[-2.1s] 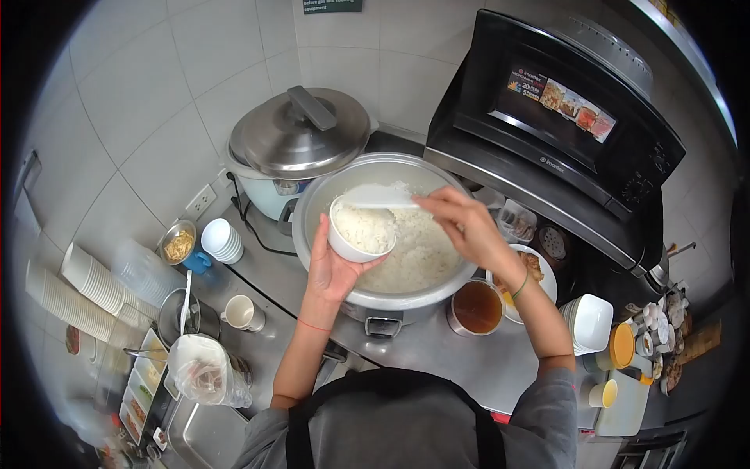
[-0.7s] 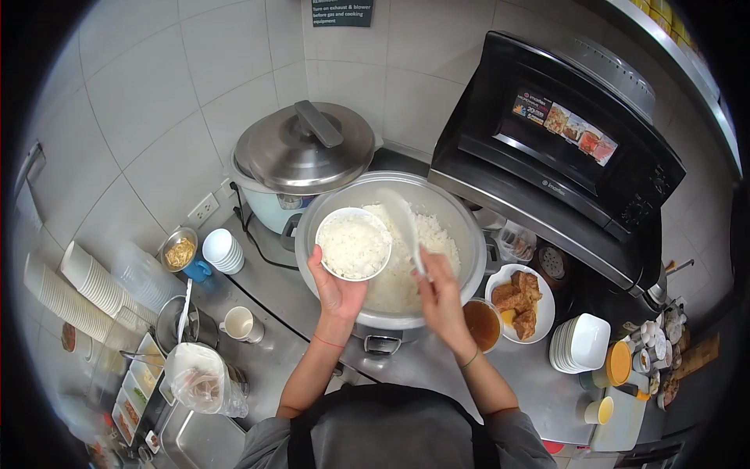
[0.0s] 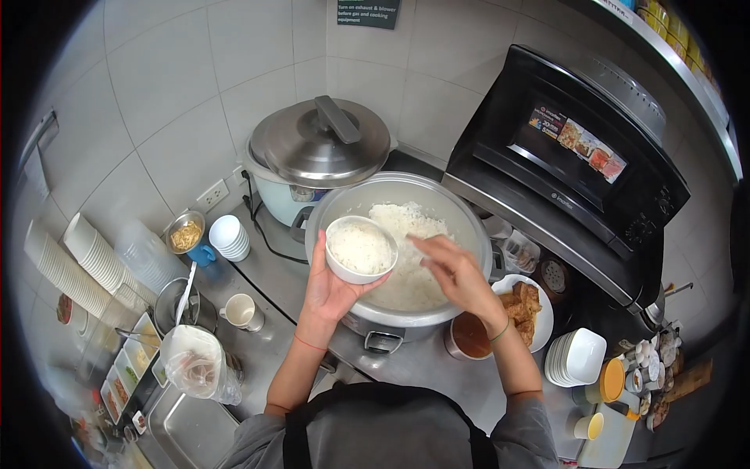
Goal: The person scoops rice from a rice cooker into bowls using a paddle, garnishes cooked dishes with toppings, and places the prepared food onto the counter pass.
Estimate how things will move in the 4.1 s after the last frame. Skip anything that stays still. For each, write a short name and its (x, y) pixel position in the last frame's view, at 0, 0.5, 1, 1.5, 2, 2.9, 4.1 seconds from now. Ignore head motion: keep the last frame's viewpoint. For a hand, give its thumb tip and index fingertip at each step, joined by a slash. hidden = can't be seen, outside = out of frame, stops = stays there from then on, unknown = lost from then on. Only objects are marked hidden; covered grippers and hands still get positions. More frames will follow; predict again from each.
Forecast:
small white rice bowl: (360, 250) (338, 258) (342, 256) (371, 247) (376, 258) (227, 379) (158, 463)
white plastic rice paddle: (402, 238) (390, 285) (425, 250) (402, 224) (392, 242) (359, 253) (430, 247)
left hand: (318, 232)/(360, 226) (297, 242)/(336, 234) (300, 241)/(339, 232) (341, 226)/(368, 225) (340, 233)/(374, 229) (192, 390)/(209, 346) (133, 451)/(132, 463)
right hand: (435, 261)/(415, 233) (414, 272)/(405, 273) (452, 252)/(447, 252) (448, 262)/(430, 235) (447, 275)/(427, 253) (388, 316)/(386, 285) (413, 322)/(433, 288)

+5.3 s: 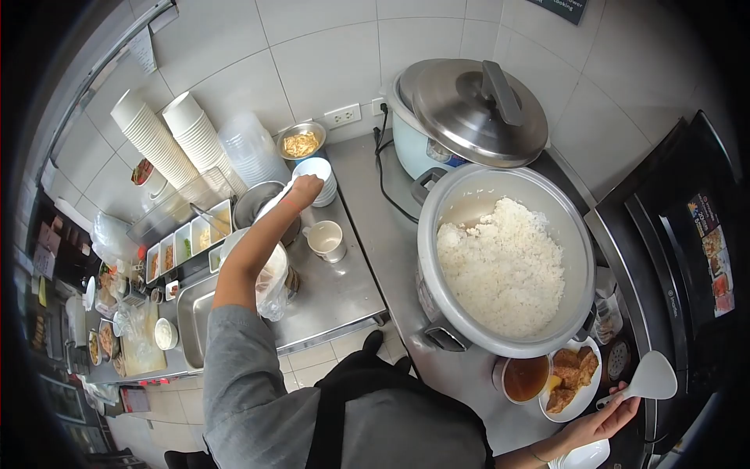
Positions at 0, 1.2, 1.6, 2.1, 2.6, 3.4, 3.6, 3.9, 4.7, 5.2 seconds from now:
small white rice bowl: (313, 175) (330, 264) (344, 247) (440, 238) (485, 240) (479, 229) (479, 229) (459, 234) (473, 243) (475, 242)
white plastic rice paddle: (648, 380) (533, 278) (514, 297) (530, 276) (548, 222) (484, 283) (485, 294) (520, 278) (511, 256) (493, 291)
left hand: (313, 188)/(312, 190) (323, 248)/(345, 239) (319, 233)/(350, 234) (405, 207)/(446, 212) (462, 206)/(496, 215) (446, 202)/(483, 204) (445, 203)/(482, 203) (428, 202)/(465, 207) (450, 213)/(482, 220) (447, 213)/(481, 219)
right hand: (624, 398)/(636, 389) (549, 281)/(546, 278) (532, 300)/(531, 297) (549, 284)/(553, 290) (572, 265)/(566, 245) (500, 287)/(495, 284) (502, 299)/(499, 299) (540, 285)/(539, 296) (529, 259)/(529, 258) (509, 296)/(510, 297)

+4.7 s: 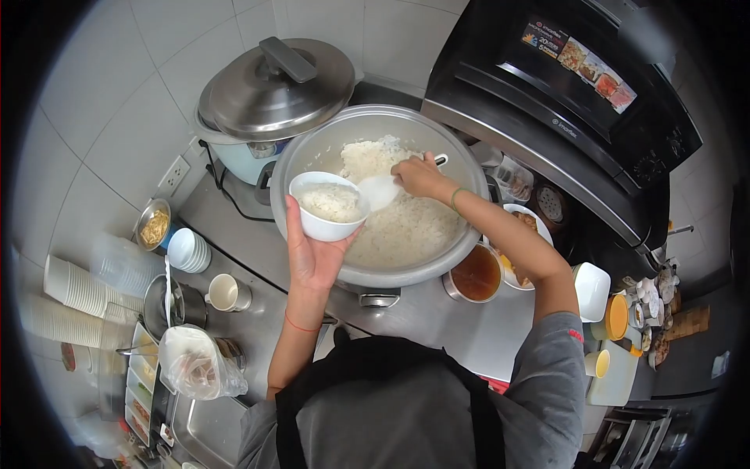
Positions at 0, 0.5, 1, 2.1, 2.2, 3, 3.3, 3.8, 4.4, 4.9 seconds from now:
small white rice bowl: (328, 206) (329, 204) (318, 207) (315, 195) (316, 194) (314, 192) (311, 199) (352, 189) (342, 201) (339, 197)
white plastic rice paddle: (381, 190) (383, 231) (392, 180) (365, 193) (363, 200) (379, 233) (394, 234) (366, 165) (402, 155) (435, 216)
left hand: (283, 198)/(322, 181) (282, 200)/(321, 181) (275, 205)/(302, 184) (276, 192)/(308, 172) (276, 195)/(307, 174) (274, 193)/(301, 171) (268, 198)/(299, 175) (313, 170)/(345, 159) (305, 190)/(336, 176) (301, 190)/(331, 174)
right hand: (398, 181)/(399, 181) (401, 225)/(403, 225) (419, 177)/(423, 185) (386, 186)/(377, 185) (372, 198)/(365, 196) (397, 230)/(393, 226) (412, 222)/(418, 224) (423, 212)/(399, 172) (441, 163)/(428, 152) (451, 208)/(454, 204)

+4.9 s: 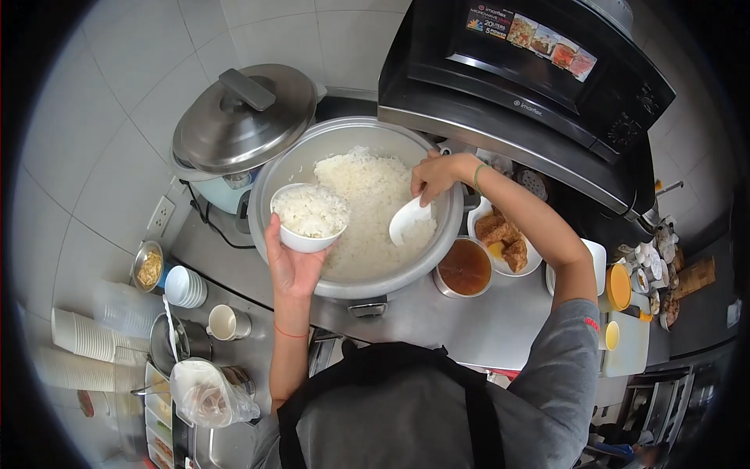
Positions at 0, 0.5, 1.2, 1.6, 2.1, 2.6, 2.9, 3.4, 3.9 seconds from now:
small white rice bowl: (309, 217) (307, 226) (311, 222) (303, 220) (302, 214) (300, 226) (315, 226) (309, 238) (315, 246)
white plastic rice paddle: (411, 218) (344, 166) (312, 203) (337, 185) (340, 184) (324, 205) (325, 186) (317, 215) (343, 203)
left hand: (271, 216)/(299, 195) (272, 219)/(298, 200) (262, 214)/(302, 192) (259, 217)/(292, 193) (257, 215)/(287, 188) (254, 212)/(302, 189) (260, 216)/(311, 196) (253, 226)/(313, 202) (260, 241)/(306, 216)
right hand: (426, 208)/(428, 204) (375, 174)/(373, 178) (382, 219)/(348, 197) (381, 223)/(364, 191) (376, 239)/(367, 205) (389, 236)/(362, 210) (392, 226)/(361, 195) (393, 232)/(357, 217) (394, 256)/(372, 223)

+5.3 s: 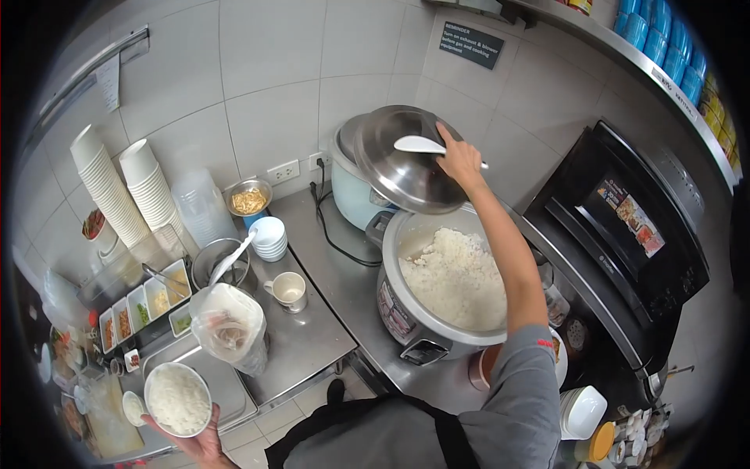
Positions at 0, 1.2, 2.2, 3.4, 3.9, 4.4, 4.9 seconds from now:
small white rice bowl: (134, 408) (134, 408) (132, 414) (90, 390) hidden hidden hidden
small white rice bowl: (178, 400) (243, 465) hidden hidden hidden hidden hidden
white plastic rice paddle: (422, 145) (313, 324) hidden hidden hidden hidden hidden
steel rice cooker lid: (412, 159) (353, 319) stops
left hand: (147, 417)/(162, 382) outside/(223, 442) unknown
right hand: (441, 160)/(441, 124) (384, 319)/(364, 298) (135, 419)/(117, 384) (94, 409)/(72, 373) unknown

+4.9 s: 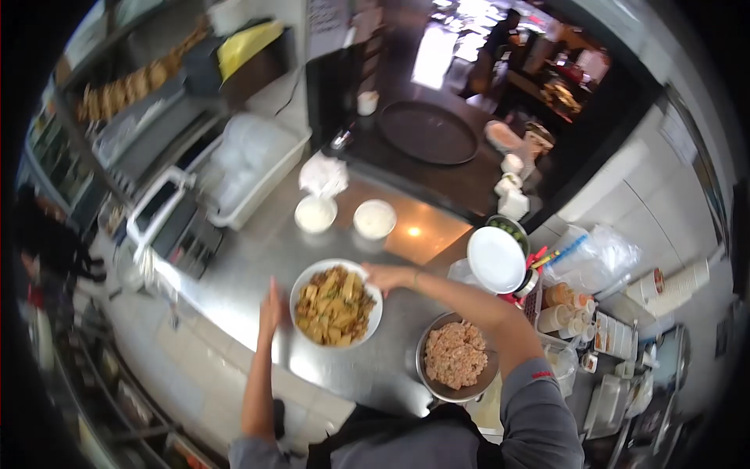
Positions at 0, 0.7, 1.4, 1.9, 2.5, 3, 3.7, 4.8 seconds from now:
white plate of stir-fry: (335, 304) (458, 351) (608, 383) (605, 385) (616, 377) (618, 373) (617, 381) (475, 447)
pinch of chopped green onion: hidden hidden hidden hidden (612, 342) (639, 352) (631, 380) (631, 380)
left hand: (273, 283)/(286, 295) (391, 362)/(403, 334) (610, 381)/(608, 373) (607, 377)/(604, 374) (616, 368)/(613, 365) (612, 362)/(611, 359) (608, 374)/(608, 369) outside/(458, 460)
right hand: (367, 281)/(358, 272) (516, 345)/(501, 315) (622, 343)/(621, 342) (619, 341)/(617, 339) (615, 344)/(615, 340) (641, 360)/(642, 355) (642, 380)/(645, 374) (564, 341)/(592, 322)

